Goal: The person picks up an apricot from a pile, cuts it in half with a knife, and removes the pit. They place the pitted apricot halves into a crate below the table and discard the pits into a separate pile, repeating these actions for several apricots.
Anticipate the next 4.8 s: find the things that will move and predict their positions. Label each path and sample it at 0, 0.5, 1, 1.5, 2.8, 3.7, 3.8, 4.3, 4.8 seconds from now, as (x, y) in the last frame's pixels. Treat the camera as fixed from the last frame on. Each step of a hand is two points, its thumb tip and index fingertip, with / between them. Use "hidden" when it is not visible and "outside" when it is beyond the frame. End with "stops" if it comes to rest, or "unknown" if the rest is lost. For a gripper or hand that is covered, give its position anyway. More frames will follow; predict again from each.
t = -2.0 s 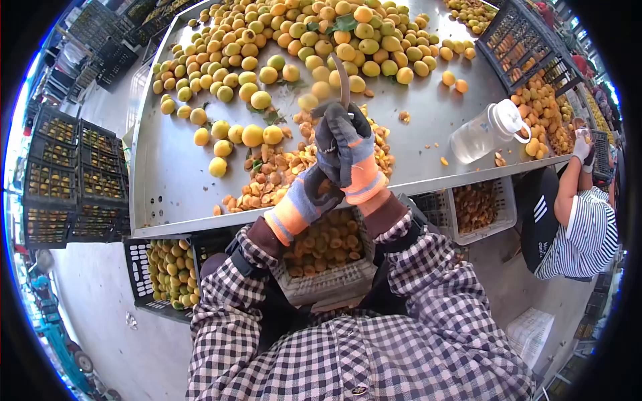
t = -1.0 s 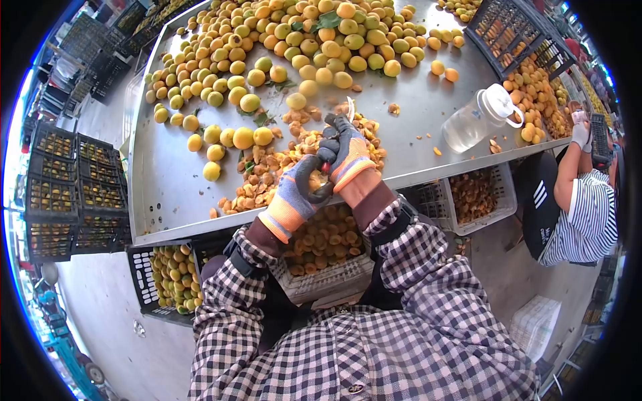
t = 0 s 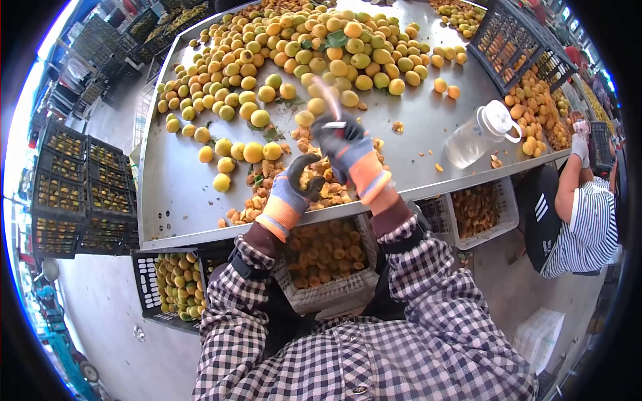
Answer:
curved knife: (329, 104) (285, 149) (287, 148) (315, 123) (283, 166) (280, 178) (280, 177) (280, 179) (285, 177)
yellow-orange apricot: (272, 151) (272, 151) (272, 151) (272, 151) (270, 171) (262, 180) (258, 178) (258, 176) (269, 173)
left hand: (324, 186)/(318, 165) (316, 185)/(317, 165) (311, 186)/(304, 152) (303, 218)/(314, 189) (277, 191)/(271, 155) (277, 200)/(268, 161) (267, 195)/(266, 159) (269, 188)/(260, 151) (274, 177)/(278, 158)
right hand: (311, 131)/(317, 121) (288, 173)/(292, 155) (287, 188)/(285, 157) (315, 148)/(317, 138) (302, 190)/(295, 171) (296, 203)/(291, 184) (294, 202)/(288, 184) (284, 203)/(286, 190) (286, 198)/(291, 189)

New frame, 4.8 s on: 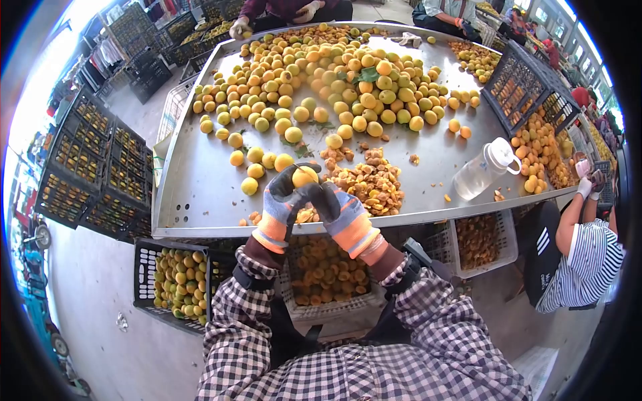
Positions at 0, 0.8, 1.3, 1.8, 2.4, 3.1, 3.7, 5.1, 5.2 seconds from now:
curved knife: (317, 184) (321, 184) (327, 174) (334, 164) (420, 139) (405, 128) (395, 136) (396, 122) (395, 123)
yellow-orange apricot: (305, 177) (309, 174) (318, 177) (305, 186) (332, 196) (341, 197) hidden hidden hidden
left hand: (311, 180)/(314, 166) (310, 174)/(316, 166) (326, 182)/(322, 163) (302, 181)/(309, 159) (339, 204)/(345, 186) (354, 203)/(353, 191) (350, 202)/(350, 184) (258, 180)/(251, 161) (259, 181)/(254, 162)
right hand: (315, 203)/(321, 196) (321, 197)/(328, 182) (326, 198)/(326, 169) (331, 189)/(331, 169) (397, 145)/(387, 141) (382, 141)/(371, 136) (382, 138)/(374, 144) (383, 132)/(373, 133) (383, 133)/(372, 134)

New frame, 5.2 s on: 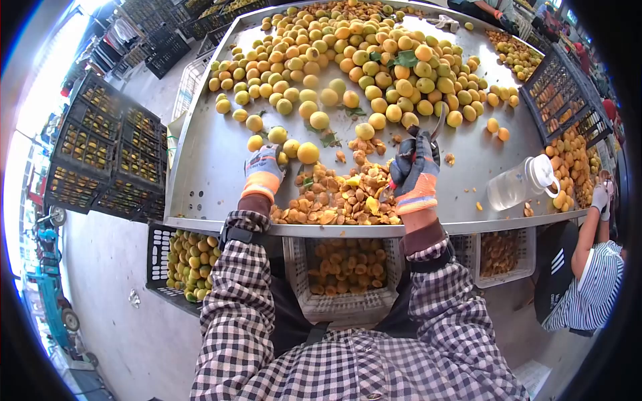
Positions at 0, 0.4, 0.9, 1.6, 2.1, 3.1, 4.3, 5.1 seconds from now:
curved knife: (439, 124) (431, 122) (390, 124) (395, 121) (403, 127) (394, 127) stops
red-handled pitting spoon: (389, 186) (386, 190) (384, 208) (384, 207) hidden hidden hidden hidden
yellow apricot: (270, 176) (270, 176) (270, 176) (255, 185) hidden hidden hidden hidden
yellow apricot: (282, 157) (272, 145) (256, 162) (263, 165) hidden hidden hidden hidden
yellow apricot: (255, 143) (255, 143) (255, 143) (255, 143) (255, 143) (268, 148) (225, 181) hidden
yellow apricot: (278, 135) (278, 135) (278, 135) (278, 135) (278, 135) (278, 135) (227, 159) hidden
left hand: (281, 169)/(276, 148) (267, 146)/(277, 139) (258, 149)/(262, 145) (259, 164)/(266, 157) (157, 230)/(150, 225) (268, 145)/(273, 138) (217, 159)/(234, 155) (311, 162)/(310, 140)
right hand: (425, 134)/(413, 134) (417, 134)/(406, 137) (379, 140)/(370, 145) (384, 137)/(375, 138) (393, 140)/(384, 144) (383, 142)/(374, 142) (382, 145)/(376, 148) (381, 147)/(372, 148)

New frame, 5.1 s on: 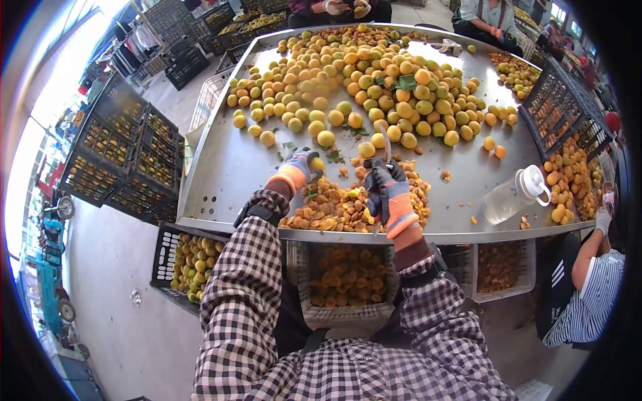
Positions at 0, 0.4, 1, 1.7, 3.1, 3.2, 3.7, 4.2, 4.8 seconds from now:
curved knife: (387, 147) (390, 149) (350, 167) (353, 183) (351, 199) (339, 207) (345, 199) (341, 200) (336, 210)
yellow-green apricot: (316, 164) (285, 160) (328, 190) (328, 207) (324, 210) (313, 219) (322, 211) (314, 203) (308, 209)
left hand: (316, 176)/(317, 156) (271, 156)/(287, 157) (332, 203)/(327, 171) (332, 219)/(325, 192) (189, 246)/(183, 235) (227, 233)/(223, 214) (324, 208)/(331, 186) (330, 216)/(326, 178) (327, 221)/(321, 188)
right hand: (376, 161)/(368, 162) (378, 164)/(372, 162) (330, 192)/(331, 179) (335, 209)/(335, 190) (323, 213)/(333, 185) (314, 224)/(323, 196) (349, 213)/(350, 196) (354, 222)/(353, 209) (351, 228)/(350, 214)

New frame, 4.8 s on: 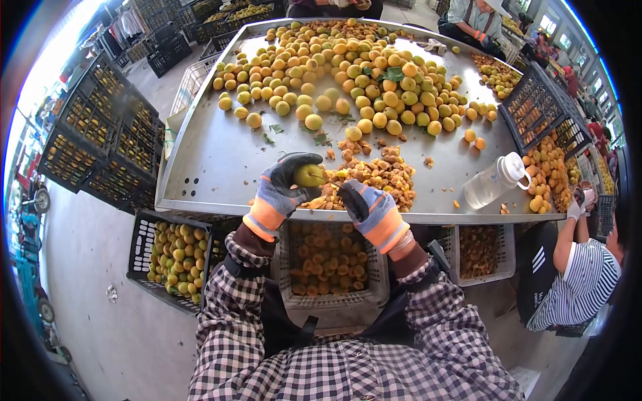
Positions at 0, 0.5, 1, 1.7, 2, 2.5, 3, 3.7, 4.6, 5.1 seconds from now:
yellow-green apricot: (309, 176) (312, 184) (320, 186) (328, 183) (331, 179) (335, 177) (331, 179) (336, 178) (339, 177) (342, 183)
left hand: (323, 194)/(319, 160) (324, 202)/(323, 167) (328, 199)/(330, 170) (339, 195)/(339, 169) (323, 174)/(343, 171) (337, 174)/(353, 179) (318, 166)/(337, 175) (325, 165)/(340, 173) (351, 191)/(346, 168) (352, 194)/(347, 171)
right hand: (346, 202)/(345, 187) (337, 207)/(339, 196) (331, 210)/(332, 198) (337, 207)/(340, 201) (332, 204)/(335, 197) (335, 201)/(336, 196) (333, 210)/(331, 201) (334, 203)/(337, 190) (346, 200)/(348, 172) (336, 196)/(340, 164)

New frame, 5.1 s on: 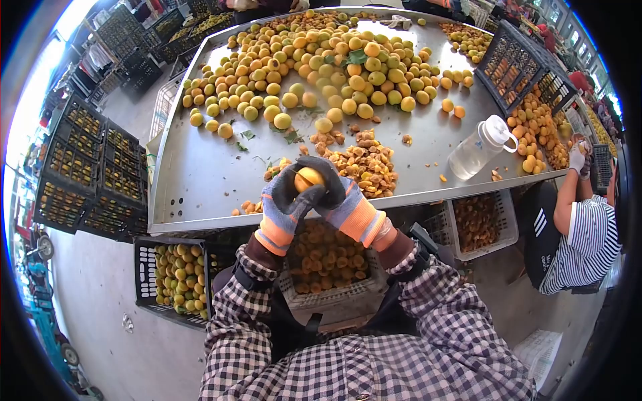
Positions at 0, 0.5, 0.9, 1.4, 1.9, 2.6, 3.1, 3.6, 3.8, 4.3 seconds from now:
curved knife: hidden hidden (407, 124) (406, 122) (402, 126) (390, 117) (381, 129) (399, 115) (396, 112) (392, 106)
red-handled pitting spoon: hidden hidden (355, 188) (346, 181) (346, 182) (342, 179) (343, 171) (355, 166) stops
yellow-green apricot: (309, 180) (284, 175) (324, 193) (331, 194) (332, 196) (326, 193) (331, 179) (319, 187) (320, 200) hidden
left hand: (320, 189)/(312, 168) (289, 179)/(293, 155) (331, 195)/(338, 178) (345, 201)/(345, 184) (347, 205)/(343, 186) (341, 200)/(337, 183) (343, 186)/(335, 166) (313, 156)/(332, 177) (328, 187)/(336, 181) (287, 165)/(291, 157)
right hand: (306, 194)/(303, 161) (325, 223)/(303, 183) (379, 129)/(372, 130) (377, 129)/(365, 117) (363, 143)/(356, 124) (371, 122)/(365, 129) (368, 123)/(362, 131) (383, 115)/(380, 119) (378, 114)/(375, 118) (377, 112)/(371, 110)

